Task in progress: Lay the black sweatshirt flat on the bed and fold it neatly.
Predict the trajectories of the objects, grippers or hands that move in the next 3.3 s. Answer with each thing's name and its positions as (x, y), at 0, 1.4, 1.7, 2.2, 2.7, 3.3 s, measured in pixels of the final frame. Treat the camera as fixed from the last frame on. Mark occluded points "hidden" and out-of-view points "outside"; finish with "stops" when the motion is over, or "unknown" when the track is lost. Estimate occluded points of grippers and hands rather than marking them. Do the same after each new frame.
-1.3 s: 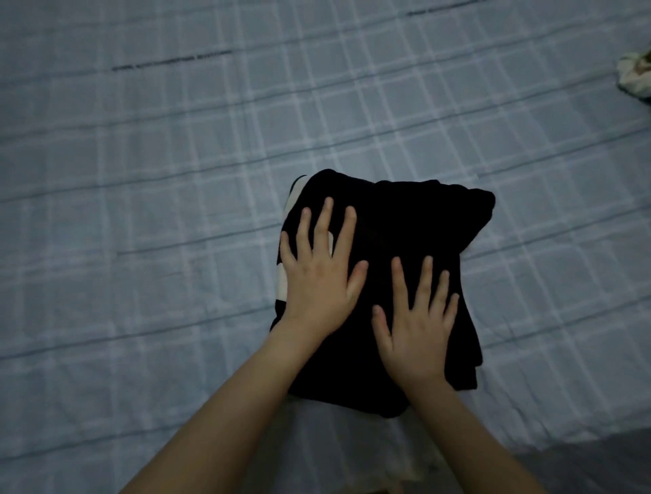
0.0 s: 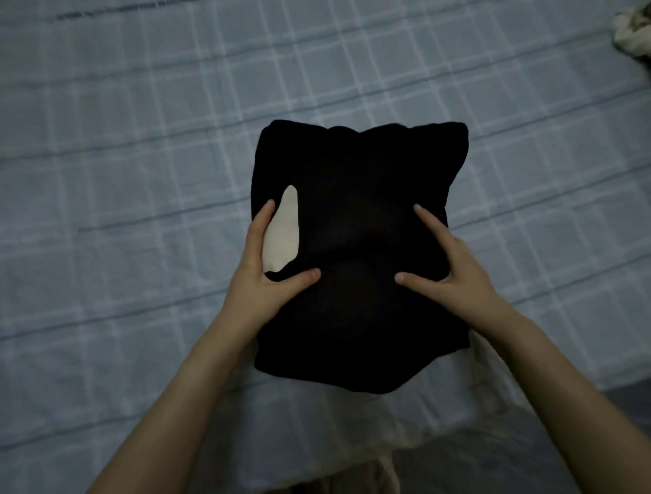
black sweatshirt with white print: (359, 260) hidden hidden hidden outside outside

